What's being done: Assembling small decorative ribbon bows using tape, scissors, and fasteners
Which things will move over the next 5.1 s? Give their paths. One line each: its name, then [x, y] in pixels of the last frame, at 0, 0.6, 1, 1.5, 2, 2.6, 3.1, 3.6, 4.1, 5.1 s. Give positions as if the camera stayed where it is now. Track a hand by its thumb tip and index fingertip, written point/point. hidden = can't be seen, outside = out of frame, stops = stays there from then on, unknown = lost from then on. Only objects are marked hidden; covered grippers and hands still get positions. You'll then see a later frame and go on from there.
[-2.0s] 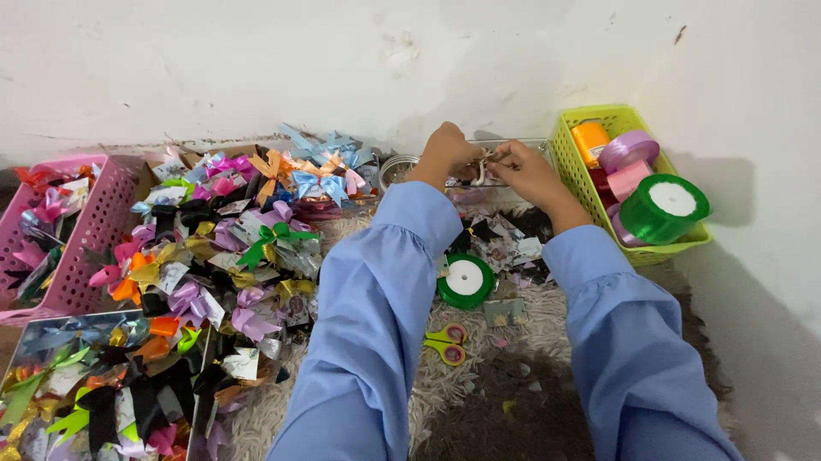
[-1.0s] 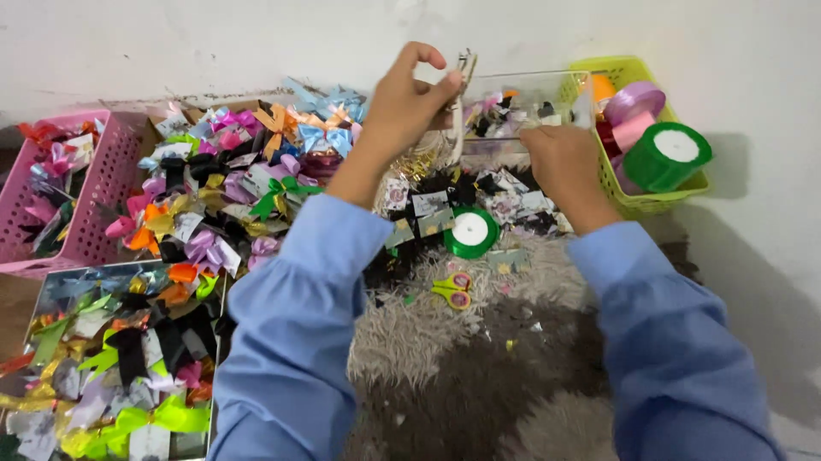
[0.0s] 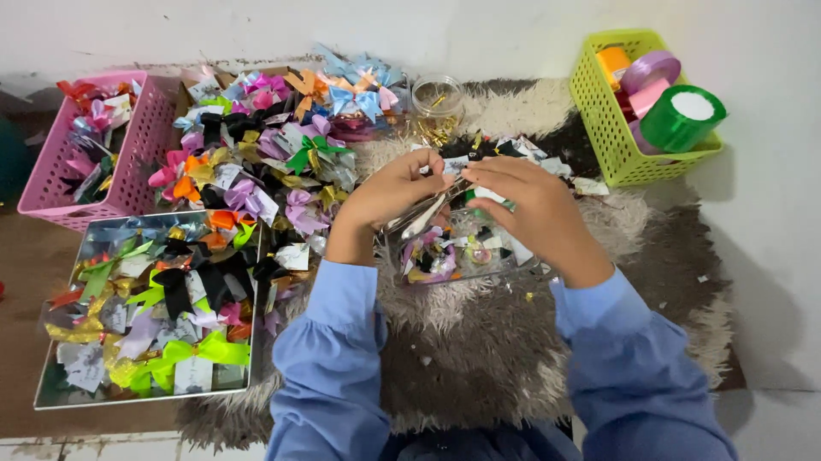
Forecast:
metal hole punch pliers: [430, 209] [460, 134] [444, 148] [447, 156] [445, 164] [431, 171] [422, 175] [420, 177] [419, 175] [430, 176]
left hand: [452, 182]/[451, 176] [459, 173]/[453, 126] [455, 147]/[451, 129] [460, 149]/[457, 131] [455, 162]/[457, 151] [440, 163]/[432, 165] [433, 167]/[429, 177] [424, 171]/[420, 180] [422, 169]/[419, 175] [440, 175]/[438, 169]
right hand: [470, 201]/[467, 174] [480, 169]/[479, 162] [479, 196]/[479, 172] [475, 200]/[473, 179] [475, 203]/[466, 191] [455, 213]/[449, 196] [448, 224]/[444, 205] [447, 224]/[442, 206] [447, 222]/[439, 203] [451, 213]/[447, 200]

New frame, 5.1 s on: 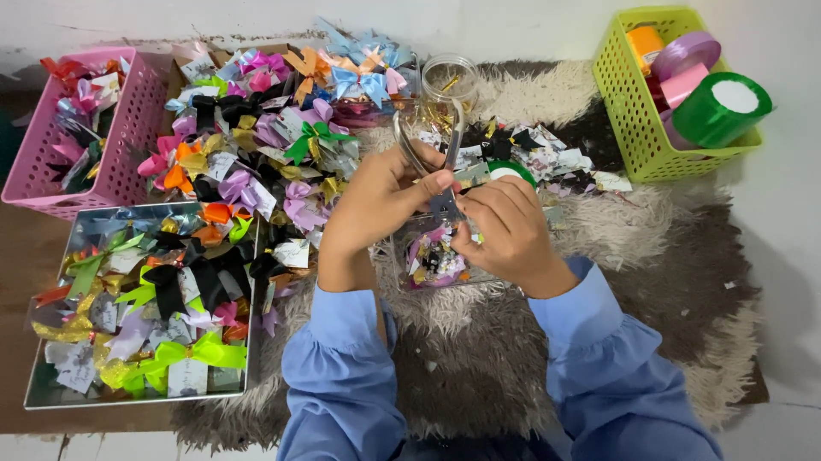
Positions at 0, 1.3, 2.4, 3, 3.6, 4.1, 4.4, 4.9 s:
metal hole punch pliers: [437, 175] [424, 173] [427, 181] [423, 178] [442, 175] [465, 189] [462, 195] [445, 181]
left hand: [448, 175]/[447, 168] [430, 174]/[423, 180] [430, 181]/[418, 205] [429, 171]/[411, 194] [459, 167]/[459, 176] [484, 169]/[476, 186] [471, 182]/[483, 192] [448, 185]/[467, 188]
right hand: [459, 217]/[456, 202] [456, 223]/[445, 203] [445, 237]/[442, 220] [444, 235]/[441, 215] [469, 232]/[465, 213] [485, 239]/[483, 218] [478, 247]/[478, 225] [516, 204]/[499, 177]

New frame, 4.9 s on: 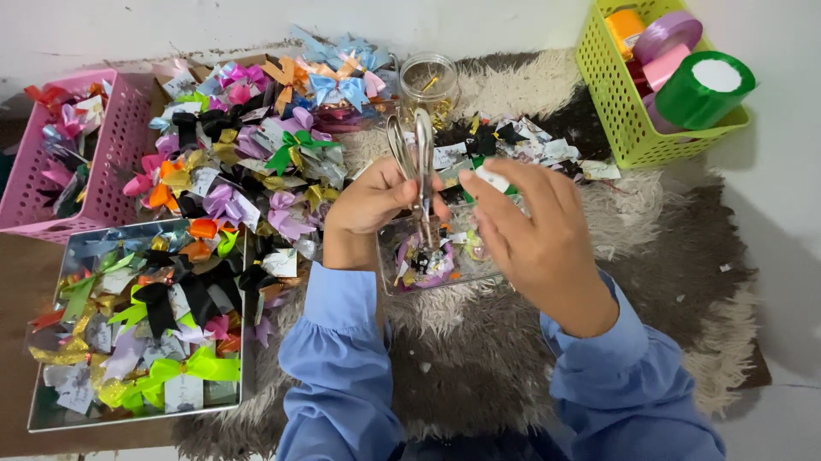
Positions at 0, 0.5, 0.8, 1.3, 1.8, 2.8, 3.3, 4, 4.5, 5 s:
metal hole punch pliers: [421, 183] [427, 188] [452, 181] [458, 183] [442, 164] [441, 169] [449, 174] [415, 149] [411, 138] [405, 162]
left hand: [423, 187]/[445, 188] [426, 203]/[470, 164] [455, 194]/[465, 140] [467, 197]/[482, 145] [446, 169]/[447, 125] [451, 174]/[454, 128] [458, 181]/[459, 135] [426, 149]/[428, 116] [408, 146]/[416, 126] [406, 163]/[419, 158]
right hand: [488, 203]/[467, 177] [508, 180]/[449, 173] [476, 200]/[475, 194] [472, 202]/[477, 198] [470, 196]/[471, 190] [471, 200]/[470, 193] [479, 191]/[477, 194] [500, 185]/[505, 188] [495, 183]/[486, 182] [462, 216]/[467, 178]

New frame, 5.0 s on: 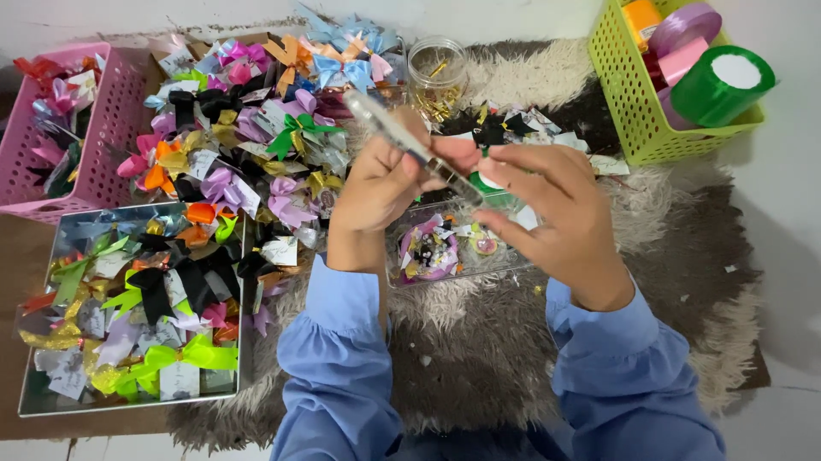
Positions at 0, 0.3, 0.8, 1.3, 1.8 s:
metal hole punch pliers: [417, 150] [413, 177] [414, 179] [475, 198] [499, 201]
left hand: [418, 151]/[431, 147] [413, 185]/[420, 167] [434, 193]/[431, 185] [485, 215]/[468, 205] [436, 142]/[466, 131]
right hand: [474, 208]/[482, 169] [463, 227]/[465, 200] [474, 247]/[483, 208] [493, 165]/[458, 166] [496, 163]/[501, 158]

